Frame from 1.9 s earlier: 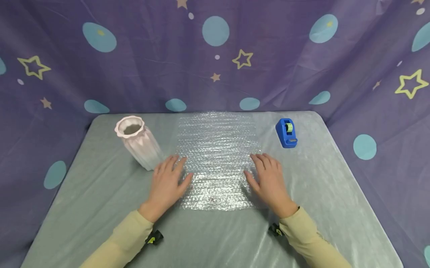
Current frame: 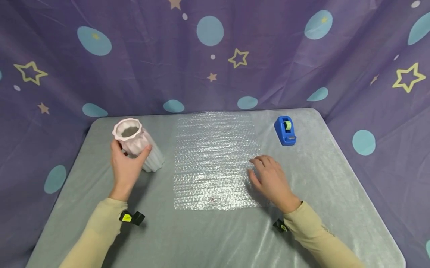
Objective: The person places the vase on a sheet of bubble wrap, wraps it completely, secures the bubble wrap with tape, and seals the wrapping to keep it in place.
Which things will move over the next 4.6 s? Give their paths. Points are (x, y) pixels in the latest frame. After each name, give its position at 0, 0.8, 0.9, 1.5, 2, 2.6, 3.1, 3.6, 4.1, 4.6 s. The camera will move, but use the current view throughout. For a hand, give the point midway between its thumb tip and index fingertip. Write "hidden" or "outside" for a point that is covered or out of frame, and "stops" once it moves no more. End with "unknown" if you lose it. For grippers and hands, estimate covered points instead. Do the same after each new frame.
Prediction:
pink and white ribbed vase: (140, 146) (148, 149) (154, 151) (193, 160) (205, 164) (210, 169) (215, 174) (217, 180) (218, 185) (218, 184)
left hand: (131, 141) (138, 143) (144, 144) (177, 152) (191, 157) (187, 160) (194, 172) (202, 180) (207, 189) (209, 193)
right hand: (245, 166) (239, 166) (236, 166) (222, 168) (218, 174) (222, 178) (230, 179) (231, 183) (232, 186) (226, 189)

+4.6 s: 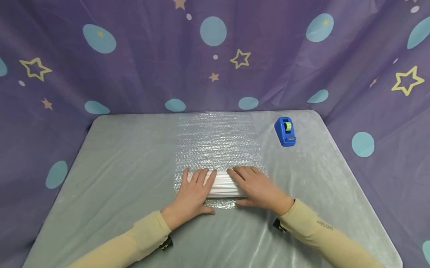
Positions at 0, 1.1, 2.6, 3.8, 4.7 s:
left hand: (210, 192) (213, 187) (213, 182) (212, 178) (216, 176)
right hand: (227, 187) (223, 185) (223, 188) (222, 178) (223, 176)

